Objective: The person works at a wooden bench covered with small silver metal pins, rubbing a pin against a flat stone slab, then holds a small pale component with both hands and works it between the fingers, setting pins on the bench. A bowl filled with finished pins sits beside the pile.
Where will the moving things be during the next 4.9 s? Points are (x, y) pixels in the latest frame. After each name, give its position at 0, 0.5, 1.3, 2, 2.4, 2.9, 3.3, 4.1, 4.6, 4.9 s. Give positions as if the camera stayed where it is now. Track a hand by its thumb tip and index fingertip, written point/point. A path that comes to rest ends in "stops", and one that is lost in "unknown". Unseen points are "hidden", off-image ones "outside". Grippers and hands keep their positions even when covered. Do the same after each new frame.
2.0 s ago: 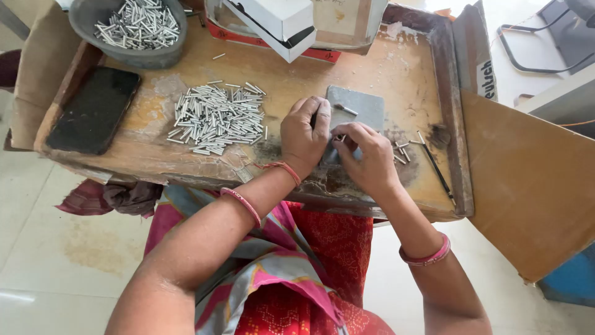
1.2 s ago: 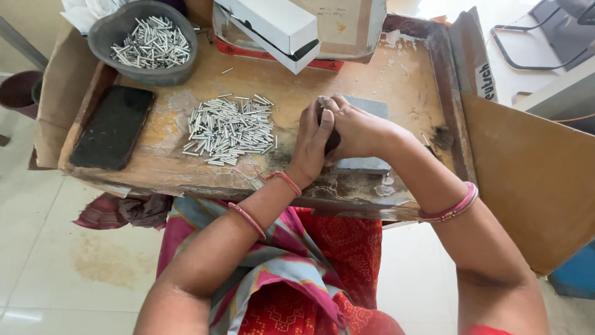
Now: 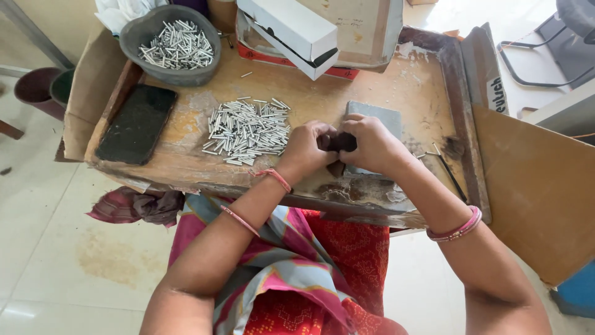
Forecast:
dark bundle of brush bristles: (342, 142) (437, 66) (435, 94) (440, 83) (441, 88) (441, 94) (447, 88) (442, 97) (450, 88) (452, 103)
left hand: (335, 154)/(335, 136) (338, 161)/(338, 141) (348, 107)/(343, 95) (451, 71)/(432, 84) (466, 55)/(444, 76) (438, 78)/(431, 80) (446, 90)/(441, 86) (453, 83)/(425, 102) (483, 68)/(456, 97) (486, 63)/(465, 90)
right hand: (343, 156)/(341, 137) (419, 80)/(429, 58) (435, 109)/(436, 93) (443, 96)/(443, 80) (441, 102)/(446, 92) (443, 104)/(443, 83) (448, 89)/(447, 83) (447, 121)/(447, 106) (458, 112)/(461, 112) (465, 106)/(462, 100)

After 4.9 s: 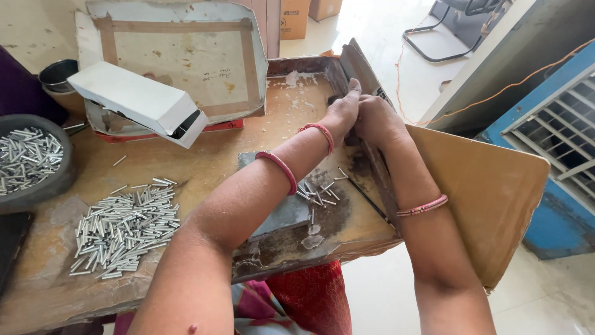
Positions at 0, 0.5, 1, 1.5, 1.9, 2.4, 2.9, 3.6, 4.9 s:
dark bundle of brush bristles: (344, 119) (347, 128) (317, 137) stops
left hand: (355, 78)/(355, 101) (342, 64)/(331, 90) (252, 175)/(249, 174) (214, 239)/(214, 230) (208, 185)/(216, 176) (215, 186)/(227, 177) (220, 232)/(214, 213) (194, 192)/(200, 187) (207, 185)/(215, 170)
right hand: (352, 120)/(349, 115) (365, 116)/(359, 112) (381, 107)/(376, 96) (261, 201)/(254, 196) (260, 183)/(262, 180) (221, 248)/(220, 205) (232, 230)/(226, 215) (224, 178)/(217, 166) (232, 227)/(230, 223)

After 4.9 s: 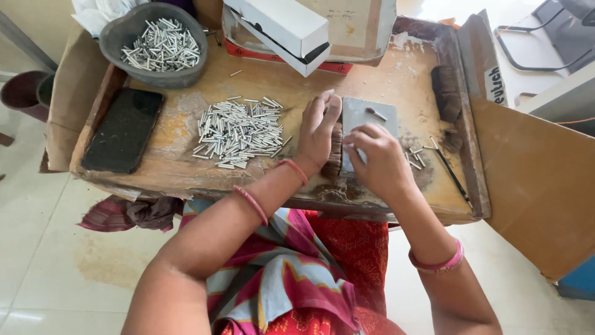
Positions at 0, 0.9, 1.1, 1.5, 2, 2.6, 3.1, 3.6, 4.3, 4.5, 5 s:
left hand: (336, 102)/(335, 95) (339, 147)/(327, 114) (330, 143)/(328, 115) (330, 142)/(327, 123) (320, 145)/(328, 122) (302, 137)/(305, 117) (307, 136)/(308, 118) (307, 137)/(307, 119) (309, 140)/(310, 125) (330, 162)/(327, 140) (372, 196)/(342, 138)
right hand: (349, 146)/(349, 142) (419, 72)/(422, 61) (410, 43)/(416, 31) (397, 26)/(399, 26) (432, 40)/(440, 39) (352, 121)/(353, 119) (354, 129)/(355, 127) (353, 129)/(352, 127) (355, 127)/(351, 122) (364, 174)/(361, 165) (399, 184)/(397, 178)

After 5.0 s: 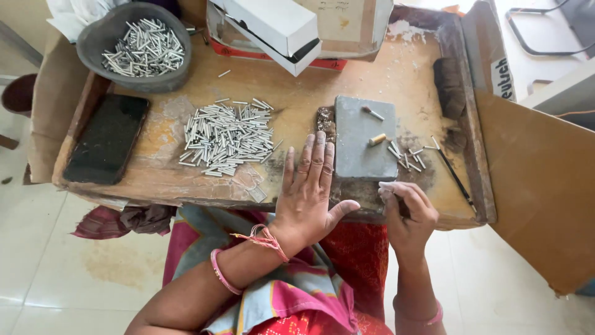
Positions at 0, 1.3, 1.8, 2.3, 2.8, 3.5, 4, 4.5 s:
left hand: (359, 204)/(326, 143) (296, 117)/(311, 117) (308, 97)/(318, 99) (313, 158)/(310, 142) (313, 168)/(317, 155) (294, 164)/(297, 148) (294, 174)/(298, 167) (324, 225)/(326, 219)
right hand: (388, 189)/(386, 183) (317, 179)/(317, 165) (328, 176)/(327, 164) (326, 164)/(325, 155) (326, 163)/(326, 156) (322, 206)/(322, 197) (324, 211)/(325, 208) (342, 223)/(338, 219)

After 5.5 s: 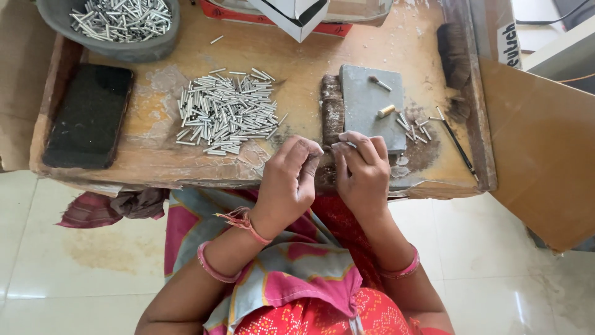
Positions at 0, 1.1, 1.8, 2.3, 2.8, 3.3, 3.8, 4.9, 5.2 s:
small silver metal pin: hidden hidden hidden (346, 168) (346, 182) (345, 188) (346, 194) (353, 204) (355, 203)
left hand: (314, 160)/(317, 150) (336, 183)/(342, 178) (289, 120)/(282, 105) (326, 173)/(341, 164) (337, 196)/(347, 178) (334, 193)/(337, 189) (342, 199)/(334, 195) (346, 200)/(341, 203) (349, 205)/(340, 201)
right hand: (339, 151)/(339, 145) (352, 182)/(347, 178) (347, 171)/(348, 169) (350, 172)/(349, 168) (355, 187)/(353, 180) (360, 197)/(364, 192) (353, 199)/(357, 193) (360, 204)/(368, 200) (360, 204)/(368, 200)

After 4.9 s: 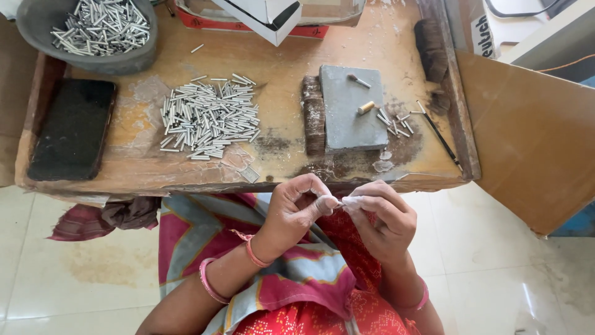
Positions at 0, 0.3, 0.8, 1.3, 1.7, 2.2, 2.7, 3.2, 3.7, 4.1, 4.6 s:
small silver metal pin: (338, 204) (339, 203) (336, 192) (405, 122) stops
small silver metal pin: hidden hidden hidden hidden hidden hidden hidden hidden hidden (261, 128) (339, 183)
left hand: (333, 201)/(328, 205) (336, 206)/(327, 202) (338, 198)/(330, 202) (314, 158)/(308, 123) (303, 161)/(304, 120) (308, 142)/(309, 131) (320, 174)/(329, 149) (329, 184)/(325, 185) (253, 142)/(249, 130) (259, 137)/(261, 130) (329, 186)/(333, 177)
right hand: (346, 204)/(353, 199) (346, 204)/(353, 199) (339, 200)/(344, 195) (408, 127)/(415, 124) (323, 141)/(323, 130) (318, 139)/(318, 131) (341, 161)/(339, 159) (334, 191)/(341, 181) (337, 184)/(337, 181) (337, 182)/(339, 180) (348, 182)/(343, 181)

